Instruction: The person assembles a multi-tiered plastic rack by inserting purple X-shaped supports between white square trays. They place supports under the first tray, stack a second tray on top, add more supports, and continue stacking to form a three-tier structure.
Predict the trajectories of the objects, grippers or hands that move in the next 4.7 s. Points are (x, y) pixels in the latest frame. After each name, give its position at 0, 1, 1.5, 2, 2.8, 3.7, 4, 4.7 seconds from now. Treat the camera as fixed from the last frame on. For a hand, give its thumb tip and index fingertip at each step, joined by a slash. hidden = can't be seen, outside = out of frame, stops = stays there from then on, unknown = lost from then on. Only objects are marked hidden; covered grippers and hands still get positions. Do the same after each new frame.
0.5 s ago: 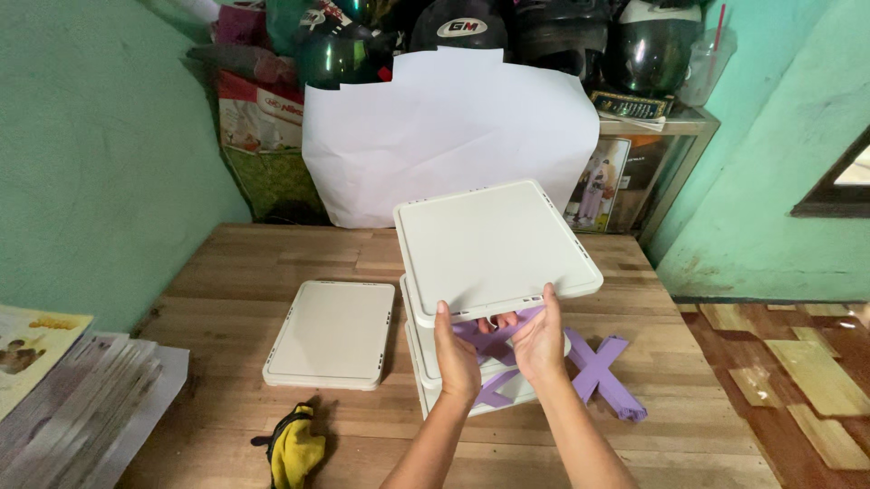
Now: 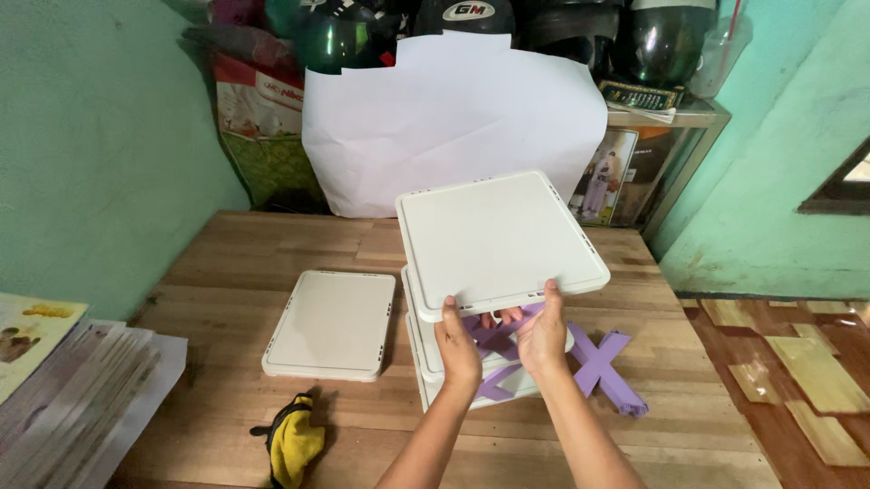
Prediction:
white tiered rack with purple X supports: (492, 274) (494, 277) (484, 279) (476, 291) (502, 278) stops
left hand: (446, 297)/(480, 316) (480, 295)/(482, 303) (435, 285)/(440, 291) (405, 264)/(406, 279) (415, 283)/(435, 292) (447, 280)/(477, 301) (446, 283)/(477, 302) (476, 287)/(473, 296)
right hand: (553, 279)/(523, 279) (547, 300)/(531, 292) (594, 312)/(595, 298) (535, 324)/(549, 298) (483, 333)/(512, 325) (553, 286)/(528, 289) (549, 289)/(524, 294) (537, 293)/(519, 301)

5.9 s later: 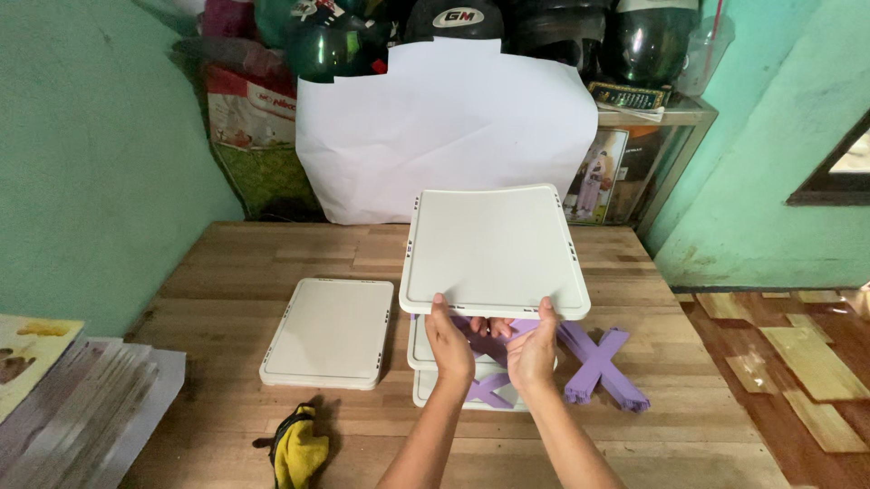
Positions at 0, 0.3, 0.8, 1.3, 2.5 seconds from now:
left hand: (434, 295)/(462, 311) (433, 296)/(459, 310) (433, 292)/(461, 313) (403, 260)/(430, 285) (392, 311)/(411, 304)
right hand: (549, 297)/(513, 308) (547, 300)/(512, 306) (603, 287)/(555, 276) (578, 284)/(565, 294) (486, 327)/(521, 324)

